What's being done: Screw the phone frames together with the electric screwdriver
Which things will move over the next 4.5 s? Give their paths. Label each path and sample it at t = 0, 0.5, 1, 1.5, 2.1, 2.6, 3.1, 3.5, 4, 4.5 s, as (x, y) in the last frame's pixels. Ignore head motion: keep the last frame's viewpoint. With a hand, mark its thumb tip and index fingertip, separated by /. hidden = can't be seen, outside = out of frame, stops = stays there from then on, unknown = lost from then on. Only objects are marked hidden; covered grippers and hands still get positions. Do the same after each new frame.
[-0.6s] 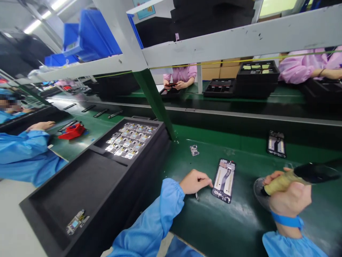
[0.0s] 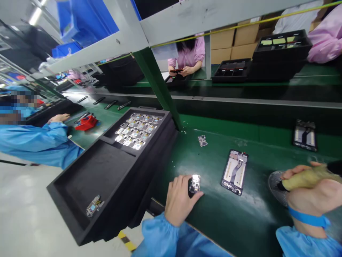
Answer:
electric screwdriver with tape-wrapped grip: (323, 173) (324, 171) (321, 172) (323, 171) (323, 172) (326, 174) outside (322, 184) (314, 184) outside
black phone frame with flex cable: (235, 171) (235, 171) (235, 171) (235, 171) (235, 171) (247, 206) (250, 212) stops
small shielded circuit board: (195, 183) (216, 164) (238, 155) (239, 158) (238, 158) (251, 185) (254, 191) stops
left hand: (195, 185)/(192, 177) (208, 167)/(212, 163) (230, 155)/(235, 153) (231, 159)/(237, 158) (229, 159)/(237, 157) (247, 189)/(248, 183) (251, 196)/(251, 191) stops

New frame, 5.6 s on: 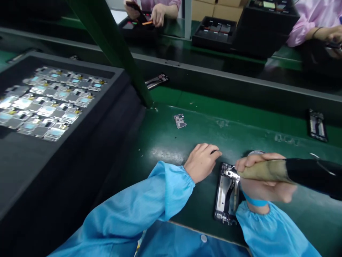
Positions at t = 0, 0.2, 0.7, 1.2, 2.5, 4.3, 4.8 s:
electric screwdriver with tape-wrapped grip: (287, 171) (284, 169) (276, 166) (326, 167) (284, 182) hidden (289, 158)
black phone frame with flex cable: (156, 81) (156, 81) (156, 81) (156, 81) (156, 81) (156, 81) (192, 83)
left hand: (212, 158)/(221, 154) (213, 159)/(221, 155) (212, 159)/(221, 155) (209, 155)/(219, 154) (214, 158)/(219, 157) (235, 134)/(237, 125) (188, 93)/(187, 88)
right hand: (292, 176)/(264, 159) (280, 170)/(260, 156) (284, 178)/(261, 157) (332, 178)/(299, 156) (283, 184)/(261, 165) unknown

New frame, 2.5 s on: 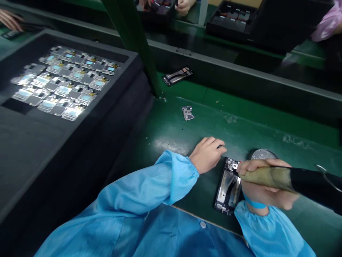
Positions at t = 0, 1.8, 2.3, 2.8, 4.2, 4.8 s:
electric screwdriver with tape-wrapped grip: (291, 180) hidden (297, 158) hidden (315, 161) (314, 160)
black phone frame with flex cable: (177, 75) (177, 75) (203, 74) (228, 115) (221, 171) (219, 170)
left hand: (218, 153)/(224, 152) (242, 131)/(245, 122) (198, 85)/(197, 80) (210, 124)/(206, 114) (227, 145)/(225, 147) (225, 146)/(225, 147)

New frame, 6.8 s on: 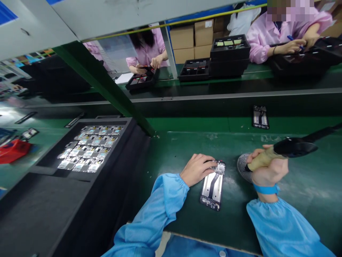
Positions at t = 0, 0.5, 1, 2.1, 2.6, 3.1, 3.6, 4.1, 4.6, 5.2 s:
electric screwdriver with tape-wrapped grip: (276, 151) (275, 150) (275, 150) (284, 155) (265, 159) (264, 158) (276, 152) (272, 163) (250, 162) (291, 156)
black phone frame with flex cable: (213, 185) (213, 185) (213, 185) (230, 200) stops
small shielded circuit board: (219, 168) (218, 165) (218, 167) (230, 179) stops
left hand: (214, 170)/(217, 165) (213, 167)/(216, 163) (214, 170)/(216, 167) (228, 184)/(227, 181) (228, 185)/(230, 180) (228, 185)/(228, 180) (228, 184)/(228, 180) (216, 167)/(222, 166) stops
right hand: (279, 156)/(265, 148) (279, 156)/(265, 148) (280, 157)/(265, 148) (287, 162)/(269, 150) (267, 164)/(252, 154) (272, 166)/(255, 154) (278, 158)/(262, 151) (281, 174)/(257, 158) (251, 169)/(238, 158) (293, 165)/(270, 152)

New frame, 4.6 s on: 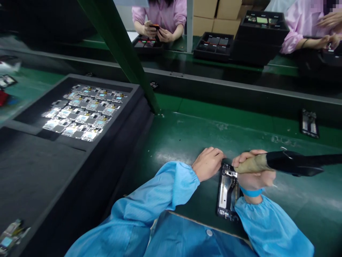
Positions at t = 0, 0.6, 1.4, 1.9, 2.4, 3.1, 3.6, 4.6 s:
electric screwdriver with tape-wrapped grip: (268, 161) (314, 164) (325, 174) (270, 170) (275, 170) (282, 169) (278, 172) (272, 170)
left hand: (219, 160)/(225, 159) (218, 159)/(225, 159) (218, 160)/(225, 160) (218, 161)/(226, 160) (218, 161)/(226, 160) (227, 180)/(227, 178) (227, 182)/(227, 178) (228, 181)/(228, 173)
right hand: (270, 169)/(253, 155) (315, 174)/(287, 155) (323, 188)/(289, 159) (268, 172)/(252, 161) unknown

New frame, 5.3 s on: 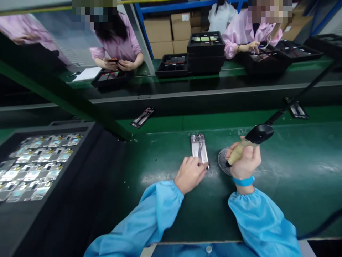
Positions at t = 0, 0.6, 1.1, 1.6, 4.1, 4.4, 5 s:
electric screwdriver with tape-wrapped grip: (247, 142) (243, 143) (244, 144) (243, 145) (239, 150) stops
black phone frame with flex cable: (199, 151) (200, 117) stops
small shielded circuit board: hidden hidden hidden hidden hidden (169, 176) (182, 162)
left hand: (205, 171)/(207, 165) (201, 145)/(206, 138) (225, 184)/(230, 175) (208, 158)/(213, 158) (151, 181)/(157, 179) (172, 181)/(172, 172) (177, 168)/(180, 161)
right hand: (249, 144)/(242, 141) (245, 144)/(238, 143) (246, 146)/(238, 142) (244, 148)/(237, 142) (241, 150)/(239, 143) (238, 152)/(237, 144) (239, 153)/(237, 146)

